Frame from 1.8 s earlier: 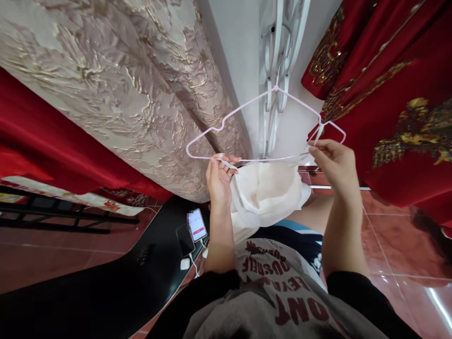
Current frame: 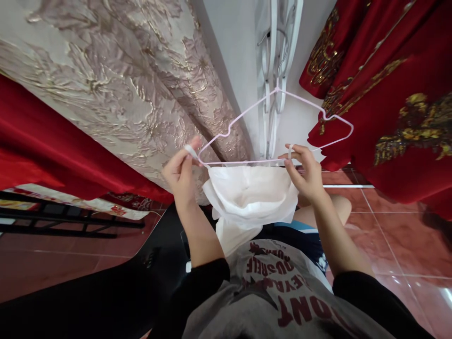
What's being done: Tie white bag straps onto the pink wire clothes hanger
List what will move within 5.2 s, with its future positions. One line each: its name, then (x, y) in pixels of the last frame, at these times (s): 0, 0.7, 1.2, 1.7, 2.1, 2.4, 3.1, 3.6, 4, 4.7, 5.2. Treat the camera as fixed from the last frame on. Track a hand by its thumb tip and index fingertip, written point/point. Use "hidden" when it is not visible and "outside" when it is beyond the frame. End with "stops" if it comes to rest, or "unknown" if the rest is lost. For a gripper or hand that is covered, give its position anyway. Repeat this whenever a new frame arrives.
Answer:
pink wire clothes hanger: (275, 129) (274, 129) (277, 129) (273, 128) (268, 128) (266, 127) (270, 128) (269, 127) (268, 128) (272, 129) (274, 126)
white fabric bag with straps: (251, 195) (253, 193) (262, 195) (261, 195) (264, 196) (281, 188) (276, 191) (265, 193) (264, 193) (265, 192) (264, 189)
left hand: (192, 153)/(196, 146) (203, 156)/(197, 146) (225, 135)/(232, 141) (213, 154)/(217, 154) (204, 151)/(211, 158) (204, 151)/(211, 157) (206, 151)/(211, 157) (207, 151)/(211, 158) (212, 152)/(218, 155) (189, 140)/(190, 130) (198, 148)/(212, 156)
right hand: (286, 162)/(286, 149) (283, 164)/(282, 153) (285, 163)/(284, 153) (276, 168)/(276, 156) (337, 159)/(331, 146) (368, 142)/(375, 128) (357, 139)/(363, 135) (317, 139)/(324, 128) (270, 168)/(262, 159) (275, 166)/(262, 160) (289, 160)/(283, 152)

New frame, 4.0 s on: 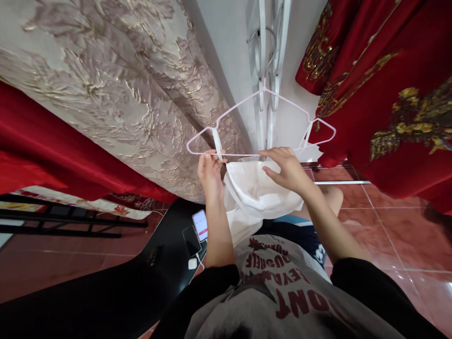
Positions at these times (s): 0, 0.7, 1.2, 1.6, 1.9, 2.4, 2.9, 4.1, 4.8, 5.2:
white fabric bag with straps: (260, 190) (259, 188) (260, 186) (258, 187) (258, 186) (270, 188) (256, 190) (258, 196) (265, 194) (275, 188)
left hand: (208, 151)/(215, 153) (183, 139)/(185, 129) (193, 147)/(208, 154) (187, 141)/(203, 152) (185, 138)/(200, 149) (192, 138)/(206, 152) (199, 155)/(206, 154) (219, 134)/(214, 135) (208, 149)/(218, 158) (212, 151)/(221, 160)
right hand: (266, 165)/(258, 156) (271, 163)/(258, 158) (284, 157)/(278, 149) (308, 136)/(311, 135) (326, 124)/(323, 114) (333, 145)/(332, 137) (284, 153)/(291, 138) (285, 157)/(292, 143) (341, 146)/(337, 137) (361, 134)/(358, 126)

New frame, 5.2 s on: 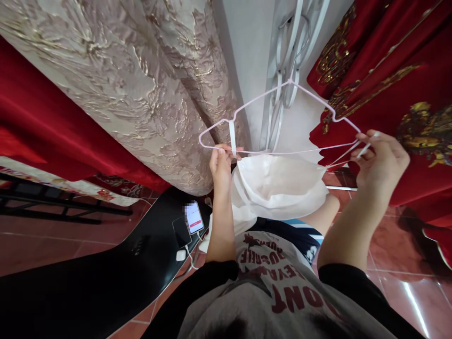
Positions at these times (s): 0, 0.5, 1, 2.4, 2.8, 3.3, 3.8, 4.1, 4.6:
white fabric bag with straps: (277, 186) (270, 187) (268, 188) (265, 187) (265, 186) (283, 184) (256, 186) (252, 186) (255, 185)
left hand: (220, 141)/(227, 152) (219, 142)/(225, 151) (220, 141)/(227, 150) (219, 136)/(229, 149) (217, 136)/(227, 150) (220, 137)/(229, 150) (203, 143)/(208, 146) (185, 134)/(192, 137) (208, 140)/(209, 133)
right hand: (367, 142)/(365, 134) (336, 125)/(336, 125) (325, 148)/(328, 131) (299, 156)/(312, 134) (319, 134)/(322, 134) (372, 146)/(372, 142) (285, 157)/(291, 139) (290, 159)/(297, 138) (287, 160)/(295, 141)

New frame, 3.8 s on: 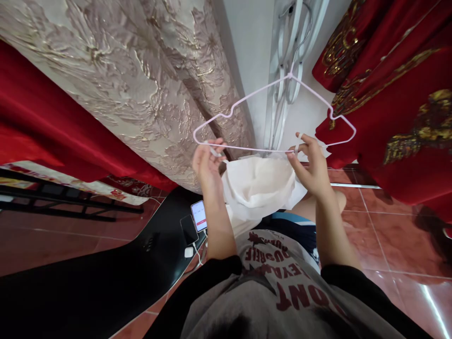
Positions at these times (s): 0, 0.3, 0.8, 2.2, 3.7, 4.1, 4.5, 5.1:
white fabric bag with straps: (260, 186) (255, 185) (259, 184) (284, 182) (271, 183) (265, 185) (267, 178) (271, 186)
left hand: (206, 143)/(210, 146) (187, 135)/(194, 138) (209, 140)/(210, 133) (218, 141)/(222, 149) (221, 142)/(225, 148) (235, 152)/(241, 155) (191, 126)/(195, 118) (226, 141)/(232, 152)
right hand: (289, 155)/(294, 136) (294, 157)/(301, 135) (291, 158)/(299, 138) (368, 134)/(369, 130) (299, 148)/(293, 140) (284, 156)/(273, 152) (285, 158)/(275, 152) (314, 148)/(325, 130)

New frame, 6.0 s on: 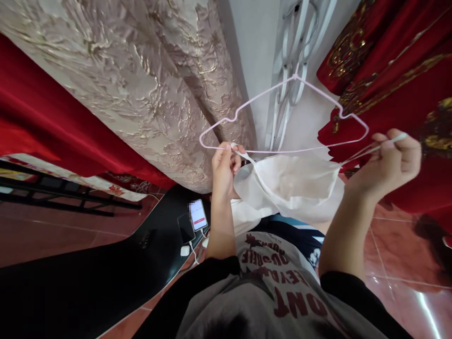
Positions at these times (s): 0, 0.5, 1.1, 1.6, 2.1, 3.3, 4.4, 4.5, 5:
pink wire clothes hanger: (288, 118) (279, 119) (289, 119) (285, 119) (284, 119) (288, 120) (280, 117) (281, 117) (284, 119)
white fabric bag with straps: (290, 186) (255, 185) (267, 189) (270, 189) (287, 184) (271, 191) (269, 187) (269, 186) (276, 185)
left hand: (230, 142)/(235, 153) (202, 148)/(200, 148) (229, 121)/(230, 127) (222, 143)/(226, 148) (220, 141)/(225, 150) (238, 154)/(247, 154) (224, 145)/(233, 151) (224, 146)/(233, 151) (222, 149)/(232, 155)
right hand: (377, 143)/(384, 134) (284, 160)/(281, 149) (302, 153)/(287, 153) (301, 158)/(289, 150) (360, 140)/(367, 129) (284, 160)/(278, 156) (324, 149)/(327, 138) (323, 144)/(327, 134) (365, 116)/(362, 114)

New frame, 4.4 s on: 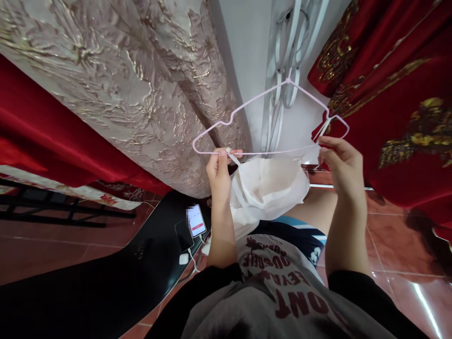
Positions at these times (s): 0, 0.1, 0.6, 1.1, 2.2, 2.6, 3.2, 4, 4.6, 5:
pink wire clothes hanger: (277, 120) (278, 119) (281, 121) (288, 121) (290, 122) (288, 121) (283, 123) stops
white fabric bag with straps: (268, 188) (269, 187) (276, 186) (277, 192) (264, 192) (265, 191) (264, 188) (281, 187) (268, 189) (267, 191)
left hand: (222, 148)/(232, 153) (223, 149)/(232, 154) (221, 152)/(231, 158) (225, 151)/(235, 158) (228, 121)/(229, 134) (228, 131)/(228, 133) (231, 143)/(224, 144) (231, 145)/(234, 152) (239, 151)/(240, 153) (238, 137)/(238, 133)
right hand: (320, 149)/(322, 138) (319, 144)/(322, 135) (358, 117)/(355, 114) (339, 143)/(340, 136) (302, 155)/(310, 139) (300, 156)/(308, 138) (293, 161)/(303, 139) (349, 124)/(353, 123) (280, 160)/(273, 151) (279, 162)/(268, 154)

